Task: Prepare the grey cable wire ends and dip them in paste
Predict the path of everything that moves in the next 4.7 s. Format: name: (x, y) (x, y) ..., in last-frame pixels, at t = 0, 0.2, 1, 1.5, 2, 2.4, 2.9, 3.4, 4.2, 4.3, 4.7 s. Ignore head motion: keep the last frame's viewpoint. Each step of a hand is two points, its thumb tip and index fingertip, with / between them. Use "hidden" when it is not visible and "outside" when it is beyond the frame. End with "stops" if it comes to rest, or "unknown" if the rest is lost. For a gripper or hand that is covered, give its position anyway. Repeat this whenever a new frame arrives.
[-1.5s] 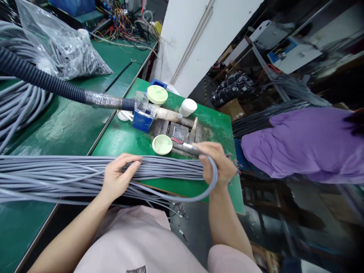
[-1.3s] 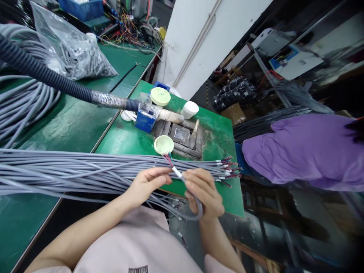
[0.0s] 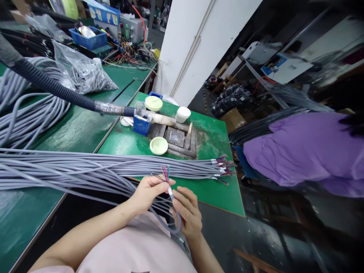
grey cable with coloured wire ends: (178, 218) (179, 224) (166, 207) hidden hidden hidden hidden hidden hidden hidden hidden
grey cable with coloured wire ends: hidden hidden hidden (196, 219) (181, 222) (180, 221) (180, 220) (178, 220) (177, 194) (182, 217) (184, 215)
left hand: (170, 184)/(171, 190) (170, 186)/(171, 192) (182, 176)/(180, 177) (184, 206)/(186, 202) (174, 187)/(172, 181) (172, 181)/(169, 181) (170, 177)/(168, 175) (168, 179)/(167, 180) (172, 174)/(170, 175) (173, 180)/(173, 180) (177, 191)/(178, 191)
right hand: (174, 209)/(172, 201) (174, 213)/(170, 206) (173, 208)/(167, 204) (216, 200)/(205, 193) (181, 204)/(173, 198) (179, 200)/(171, 196) (180, 195)/(170, 195) (178, 192)/(171, 191) (173, 191)/(169, 190) (176, 187)/(169, 186) (178, 181)/(175, 184)

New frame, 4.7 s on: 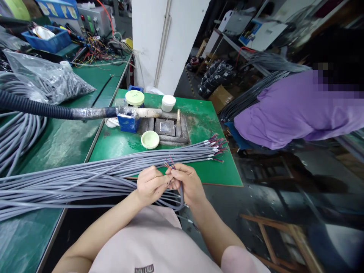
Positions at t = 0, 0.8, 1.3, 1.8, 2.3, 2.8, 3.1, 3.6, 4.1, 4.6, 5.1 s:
grey cable with coloured wire ends: (182, 202) (174, 174) (173, 171) (178, 161) (177, 159) (177, 159) (179, 158) (175, 176) (175, 188) (172, 185) (164, 187)
left hand: (172, 181)/(173, 181) (138, 167)/(140, 164) (136, 167)/(138, 166) (135, 166)/(136, 164) (135, 165)/(136, 163) (135, 165)/(137, 163) (135, 165)/(137, 163) (156, 161)/(153, 153) (164, 166)/(164, 165) (166, 164)/(171, 168) (153, 163)/(159, 166)
right hand: (170, 171)/(169, 175) (153, 137)/(157, 142) (150, 138)/(151, 140) (171, 123)/(172, 127) (170, 125)/(172, 126) (170, 125)/(172, 126) (171, 125)/(173, 128) (156, 148)/(159, 154) (167, 160)/(166, 147) (166, 161)/(165, 161) (163, 154)/(158, 159)

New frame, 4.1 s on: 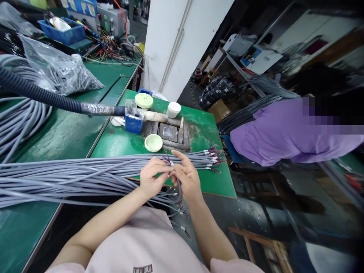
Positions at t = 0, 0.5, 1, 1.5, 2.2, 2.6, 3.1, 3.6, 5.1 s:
grey cable with coloured wire ends: (180, 193) (177, 189) (169, 191) (179, 184) (168, 161) (171, 150) (158, 144) (158, 144) (167, 196)
left hand: (171, 170)/(170, 169) (173, 169)/(175, 173) (161, 166)/(164, 170) (153, 162)/(157, 160) (128, 163)/(131, 160) (127, 163)/(130, 159) (129, 163)/(130, 159) (130, 162)/(132, 158) (162, 189)/(169, 185)
right hand: (174, 165)/(172, 152) (174, 166)/(172, 165) (172, 159)/(166, 162) (165, 156)/(158, 151) (155, 133)/(153, 136) (171, 124)/(168, 124) (179, 120)/(176, 122) (177, 122)/(174, 124) (172, 203)/(166, 207)

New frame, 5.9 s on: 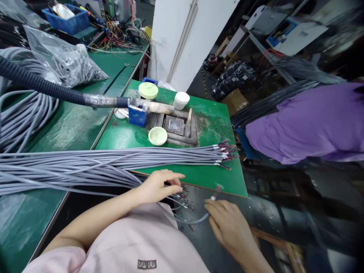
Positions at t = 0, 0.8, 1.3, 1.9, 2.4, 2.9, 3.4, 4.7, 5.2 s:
grey cable with coloured wire ends: (196, 221) (170, 204) hidden hidden hidden hidden hidden hidden hidden
grey cable with coloured wire ends: hidden (176, 168) (193, 175) (180, 188) (182, 187) (183, 191) (177, 174) (176, 164) (177, 163)
left hand: (183, 187)/(187, 178) (164, 174)/(161, 170) (173, 165)/(171, 162) (171, 168)/(168, 168) (170, 163)/(165, 167) (170, 166)/(167, 168) (166, 163)/(165, 165) (146, 166)/(149, 165) (147, 165)/(149, 165)
right hand: (212, 213)/(203, 209) (162, 192)/(157, 191) (230, 178)/(219, 176) (181, 197)/(175, 202) (179, 191)/(174, 181) (176, 168)/(169, 166) (163, 137)/(163, 144) (181, 122)/(181, 124) (180, 123)/(180, 125)

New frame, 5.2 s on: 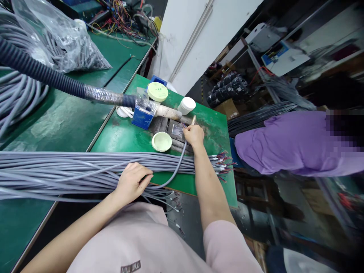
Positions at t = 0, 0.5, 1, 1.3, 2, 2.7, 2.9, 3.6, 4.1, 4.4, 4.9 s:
grey cable with coloured wire ends: (176, 171) (190, 187) (183, 193) (185, 202) (182, 201) (178, 195) (209, 183) (182, 173) (186, 166) (179, 146) (179, 139)
left hand: (151, 175)/(153, 175) (165, 175)/(164, 166) (173, 171)/(170, 168) (181, 181)/(180, 167) (182, 180)/(180, 181) (172, 161)/(175, 165) (185, 197)/(188, 181) (171, 196)/(176, 197) (164, 187)/(170, 182) (168, 162)/(172, 155) (170, 156)/(170, 152)
right hand: (185, 130)/(184, 132) (182, 152)/(184, 163) (177, 171)/(172, 164) (183, 174)/(181, 157) (173, 164)/(175, 168) (179, 178)/(168, 175) (200, 152)/(198, 142) (170, 139)/(168, 137) (188, 131)/(186, 130) (200, 121)/(195, 123) (196, 122)/(192, 123)

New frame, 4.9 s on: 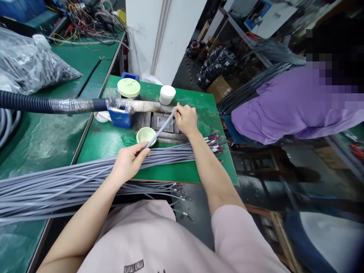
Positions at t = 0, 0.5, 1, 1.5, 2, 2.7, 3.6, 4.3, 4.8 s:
grey cable with coloured wire ends: (159, 132) (179, 153) (183, 188) (175, 192) (173, 192) (173, 193) (174, 186) (179, 161) (176, 157)
left hand: (149, 150)/(151, 147) (159, 167)/(164, 169) (178, 180)/(179, 181) (163, 174)/(162, 176) (165, 175)/(163, 179) (166, 173)/(161, 172) (165, 168)/(162, 169) (167, 169)/(166, 161) (161, 166)/(161, 160)
right hand: (174, 110)/(172, 113) (179, 119)/(175, 118) (183, 190)/(179, 182) (173, 187)/(171, 175) (166, 178)/(165, 168) (169, 169)/(168, 173) (168, 163)/(168, 166) (173, 125)/(171, 128) (169, 123)/(168, 125)

